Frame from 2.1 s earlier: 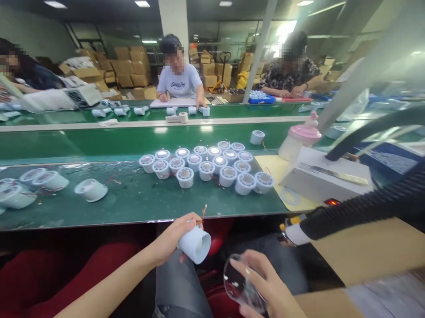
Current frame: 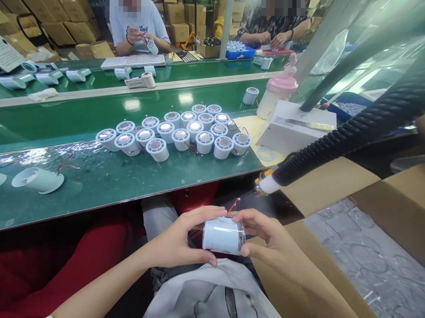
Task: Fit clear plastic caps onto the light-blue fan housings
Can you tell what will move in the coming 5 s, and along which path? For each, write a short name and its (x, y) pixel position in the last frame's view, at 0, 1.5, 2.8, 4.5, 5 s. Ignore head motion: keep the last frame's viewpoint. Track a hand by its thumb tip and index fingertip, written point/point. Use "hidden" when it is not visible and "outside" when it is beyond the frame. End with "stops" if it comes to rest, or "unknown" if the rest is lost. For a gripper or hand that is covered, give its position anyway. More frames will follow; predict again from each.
light-blue fan housing: (221, 236) (238, 218) (237, 234) hidden (186, 97)
clear plastic cap: (231, 236) (245, 224) (248, 237) hidden (187, 100)
left hand: (218, 269)/(225, 213) (232, 237)/(238, 190) (234, 260)/(243, 217) unknown
right hand: (235, 247)/(232, 223) (245, 207)/(237, 217) (249, 216)/(230, 235) (318, 208)/(321, 205) unknown

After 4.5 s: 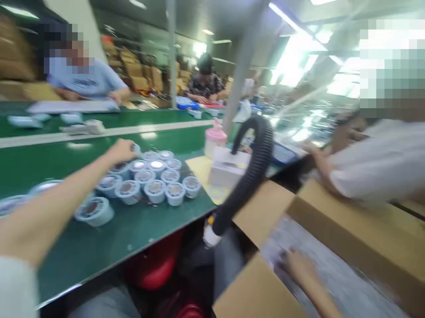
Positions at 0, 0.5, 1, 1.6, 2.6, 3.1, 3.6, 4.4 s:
light-blue fan housing: (95, 211) (93, 215) (140, 300) (166, 306) outside outside outside outside
clear plastic cap: hidden hidden hidden (184, 311) (192, 317) outside outside outside

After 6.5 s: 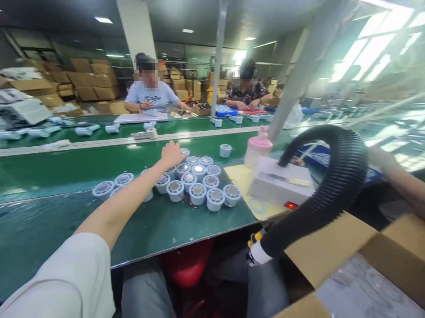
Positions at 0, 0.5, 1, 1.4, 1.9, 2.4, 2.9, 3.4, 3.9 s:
light-blue fan housing: (182, 154) (191, 160) stops
light-blue fan housing: (175, 190) (176, 196) (184, 279) outside outside outside outside outside outside
left hand: (189, 153)/(185, 149) (171, 202)/(184, 191) (184, 250)/(194, 269) (217, 311)/(221, 311) outside/(233, 290) outside/(228, 286) outside/(233, 297) outside/(236, 302) outside/(240, 308)

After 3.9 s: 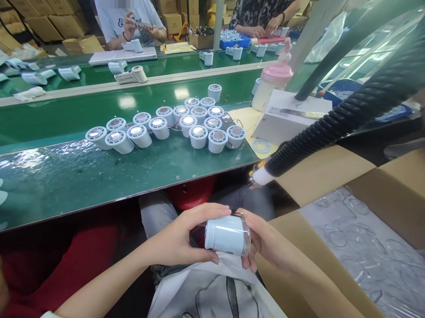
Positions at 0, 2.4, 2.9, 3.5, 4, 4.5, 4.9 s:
light-blue fan housing: (224, 235) (177, 78) (186, 80) stops
light-blue fan housing: (198, 136) (198, 136) (194, 139) (204, 214) (215, 221) (227, 225) (226, 228)
clear plastic cap: (236, 236) hidden (187, 85) stops
clear plastic cap: hidden hidden hidden (241, 216) (230, 230) (237, 227) (237, 230)
left hand: (218, 265)/(232, 213) (191, 91)/(185, 86) (204, 144)/(200, 133) (206, 186)/(212, 199) (225, 230)/(224, 210) (230, 248)/(233, 208) (228, 253)/(230, 206)

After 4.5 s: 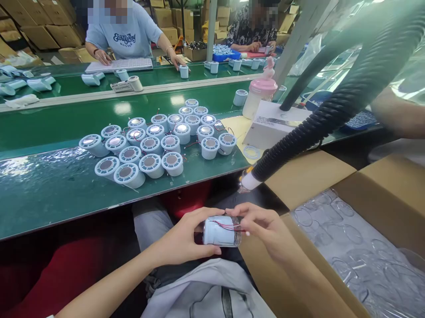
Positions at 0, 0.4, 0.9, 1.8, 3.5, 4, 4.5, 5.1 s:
light-blue fan housing: (219, 231) (218, 233) (220, 238) (219, 239) (218, 231) (171, 81) (183, 95) (183, 95)
light-blue fan housing: (210, 148) (210, 148) (210, 148) (210, 148) (210, 148) (210, 148) (207, 142) (208, 245)
clear plastic cap: (228, 231) (228, 235) (231, 238) (230, 240) (232, 234) (171, 86) (183, 99) (183, 99)
clear plastic cap: hidden hidden hidden hidden hidden hidden (344, 217) (237, 218)
left hand: (222, 254)/(225, 213) (219, 258)/(222, 211) (220, 270)/(225, 214) (214, 272)/(224, 216) (207, 221)/(212, 198) (187, 87)/(182, 88) (222, 149)/(207, 148) (220, 215)/(220, 227)
right hand: (235, 227)/(239, 237) (233, 253)/(226, 224) (238, 253)/(231, 223) (237, 219)/(227, 226) (250, 226)/(235, 214) (295, 207)/(295, 210) (379, 208)/(330, 204) (235, 229)/(221, 206)

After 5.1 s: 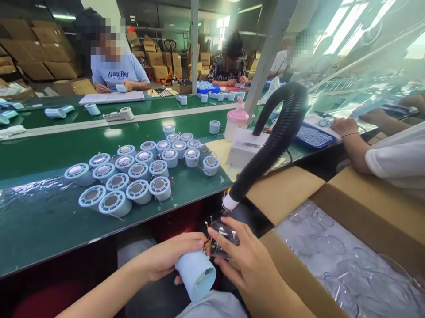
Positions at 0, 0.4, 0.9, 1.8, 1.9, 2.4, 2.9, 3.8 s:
light-blue fan housing: (196, 274) (200, 255) (209, 256) (209, 263) (209, 264) (207, 265) (221, 230) (215, 259)
clear plastic cap: (224, 241) (224, 257) (218, 256) (219, 264) (220, 264) (218, 266) (229, 237) (226, 262)
left hand: (207, 238)/(208, 252) (211, 261)/(211, 248) (213, 282)/(215, 235) (208, 300)/(212, 238) (208, 300)/(212, 238) (207, 304)/(213, 241) (220, 235)/(220, 208) (212, 295)/(218, 240)
right hand: (223, 253)/(208, 229) (217, 268)/(217, 269) (224, 241)/(233, 257) (224, 281)/(218, 247) (224, 278)/(219, 248) (222, 258)/(218, 249) (236, 229)/(228, 227) (232, 240)/(227, 255)

